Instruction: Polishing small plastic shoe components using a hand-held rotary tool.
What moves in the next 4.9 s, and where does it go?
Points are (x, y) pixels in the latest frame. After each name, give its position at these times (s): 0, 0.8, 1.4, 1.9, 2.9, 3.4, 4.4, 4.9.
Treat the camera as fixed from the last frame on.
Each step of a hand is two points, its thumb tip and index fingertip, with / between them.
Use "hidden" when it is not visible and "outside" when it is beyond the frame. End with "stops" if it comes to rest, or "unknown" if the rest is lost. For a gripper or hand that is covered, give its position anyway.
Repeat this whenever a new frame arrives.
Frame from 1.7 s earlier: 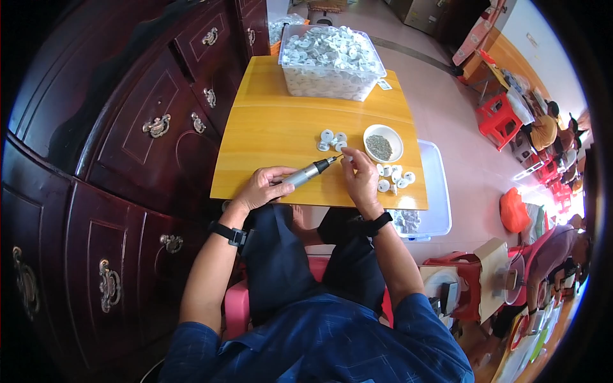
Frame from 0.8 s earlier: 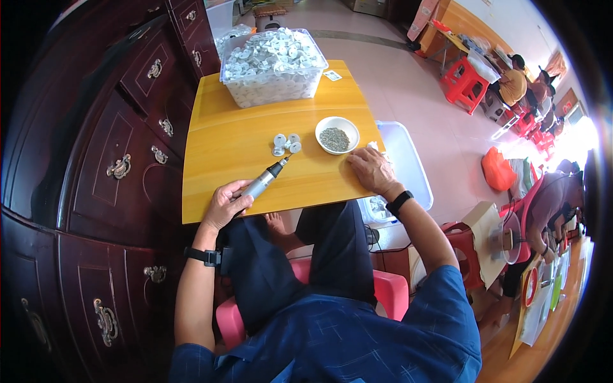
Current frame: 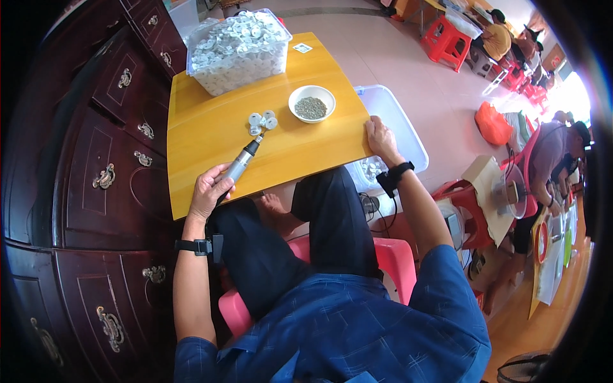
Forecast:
silver and black rotary tool: (239, 166) (235, 164) (218, 161) (161, 171) (169, 196) (176, 231) (204, 193) (206, 185)
yellow wooden table: (257, 117) (264, 111) (259, 107) (256, 107) (265, 121) (271, 148) (266, 163) (266, 163)
left hand: (234, 177)/(238, 166) (227, 179)/(229, 167) (216, 184)/(209, 171) (172, 184)/(163, 184) (180, 207)/(175, 204) (189, 244)/(182, 239) (212, 205)/(201, 202) (230, 202)/(207, 188)
right hand: (371, 121)/(372, 119) (361, 128)/(362, 127) (353, 117)/(354, 122) (360, 122)/(361, 119) (373, 143)/(375, 142) (387, 171)/(388, 172) (404, 281)/(397, 277) (367, 284)/(355, 275)

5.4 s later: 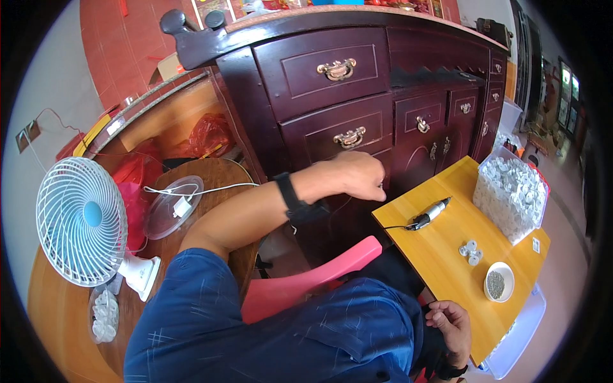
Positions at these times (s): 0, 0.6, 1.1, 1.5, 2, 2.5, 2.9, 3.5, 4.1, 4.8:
silver and black rotary tool: (430, 214) (430, 214) (430, 214) (430, 214) (430, 214) (430, 214) (430, 214) (428, 214) (426, 206) (444, 235)
left hand: (378, 198)/(369, 188) (236, 156)/(226, 158) (183, 167)/(179, 172) (173, 167)/(173, 172) (167, 182)/(169, 190) (259, 149)/(262, 152) (420, 211)/(420, 197) (433, 219)/(436, 203) (432, 203)/(431, 207) (442, 243)/(449, 236)
right hand: (434, 314)/(433, 307) (433, 313)/(432, 307) (426, 316)/(425, 308) (427, 315)/(426, 309) (426, 315)/(425, 310) (421, 320)/(423, 311) (421, 319)/(424, 310) (478, 295)/(476, 292) (488, 294)/(488, 296) (496, 277)/(497, 274)

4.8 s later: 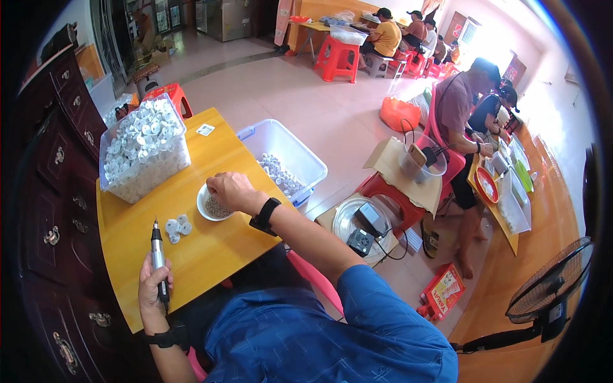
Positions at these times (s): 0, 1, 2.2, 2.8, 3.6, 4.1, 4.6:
silver and black rotary tool: (158, 259) (172, 237) (180, 249) (178, 249) (172, 246) (160, 246) (162, 248)
left hand: (166, 267)/(160, 249) (178, 254)/(176, 237) (192, 270)/(185, 241) (190, 268)/(183, 239) (184, 267)/(177, 235) (169, 263)/(165, 234) (171, 264)/(168, 241)
right hand: (217, 192)/(214, 190) (226, 178)/(225, 177) (189, 194)/(188, 191) (183, 198)/(183, 195) (174, 195)/(174, 191) (184, 214)/(182, 204) (184, 217)/(183, 209)

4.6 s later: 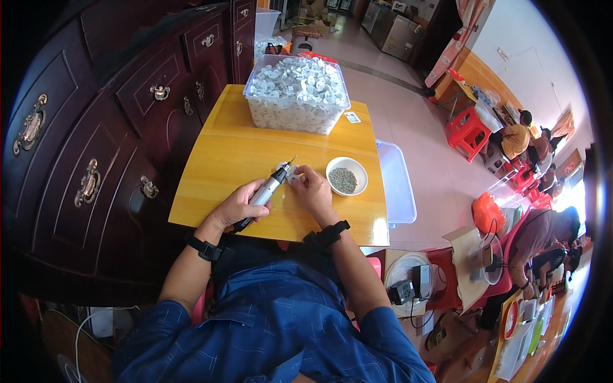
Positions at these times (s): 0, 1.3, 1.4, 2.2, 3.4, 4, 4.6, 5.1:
silver and black rotary tool: (265, 192) (267, 206) (267, 206) (264, 208) (261, 200) (263, 203) stops
round white plastic part: (297, 178) (302, 178) (302, 178) (300, 181) (311, 180) stops
left hand: (268, 211)/(275, 191) (266, 230)/(275, 204) (266, 230)/(275, 204) (264, 230)/(273, 208) (263, 217)/(269, 200) (267, 221)/(271, 206) (267, 223)/(270, 210) (267, 226)/(272, 211)
right hand: (295, 181)/(299, 174) (299, 179)/(299, 173) (299, 179)/(299, 173) (296, 183)/(298, 175) (311, 183)/(316, 174) (348, 174)/(347, 173) (347, 173)/(347, 172) (336, 172)/(333, 169)

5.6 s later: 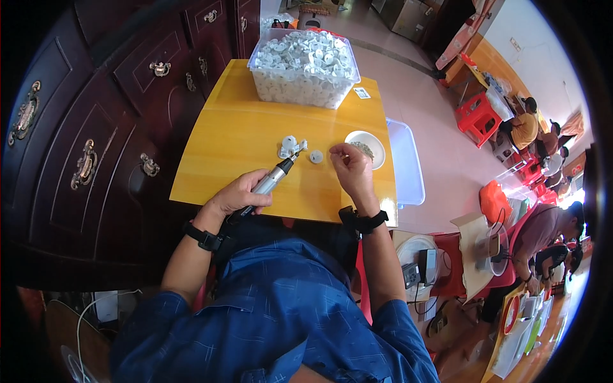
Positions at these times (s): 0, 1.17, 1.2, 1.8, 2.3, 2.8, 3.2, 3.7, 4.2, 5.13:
silver and black rotary tool: (268, 182) (270, 187) (270, 187) (278, 197) (277, 196) (276, 195) (277, 193) (267, 178) (266, 176) (271, 182)
round white plastic part: hidden hidden hidden (296, 150) (296, 150) (296, 150) (296, 150) (296, 150) (297, 153) (320, 166)
left hand: (273, 200)/(279, 183) (271, 207)/(277, 189) (271, 208)/(278, 189) (273, 221)/(286, 193) (273, 220)/(286, 193) (272, 220)/(286, 193) (273, 217)/(286, 192) (273, 198)/(278, 178) (272, 194)/(273, 178) (274, 204)/(280, 179)
right hand: (337, 155)/(336, 152) (327, 170)/(329, 172) (327, 169)/(328, 171) (326, 167)/(326, 165) (325, 167)/(326, 164) (322, 167)/(324, 163) (321, 164)/(321, 161) (306, 155)/(309, 146) (297, 153)/(302, 152) (319, 167)/(320, 161)

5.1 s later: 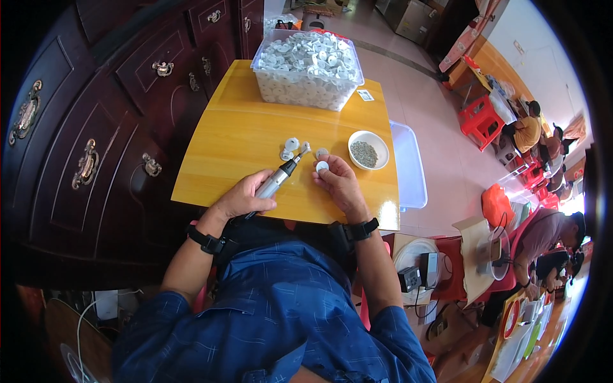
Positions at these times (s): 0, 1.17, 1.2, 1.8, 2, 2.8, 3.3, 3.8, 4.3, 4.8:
silver and black rotary tool: (273, 183) (279, 191) (279, 192) (281, 191) (281, 191) (282, 191) (281, 191) (277, 183) (277, 185) (289, 177)
round white plastic part: (322, 168) (327, 169) (327, 170) (325, 167) (324, 167) (325, 168) (322, 169) (340, 170) stops
right hand: (321, 169)/(322, 162) (322, 173)/(323, 164) (322, 173)/(323, 164) (319, 170)/(321, 160) (319, 169)/(321, 160) (320, 172)/(323, 163) (317, 171)/(319, 162) (336, 171)/(339, 164) (338, 171)/(342, 165) (339, 166)/(340, 163)

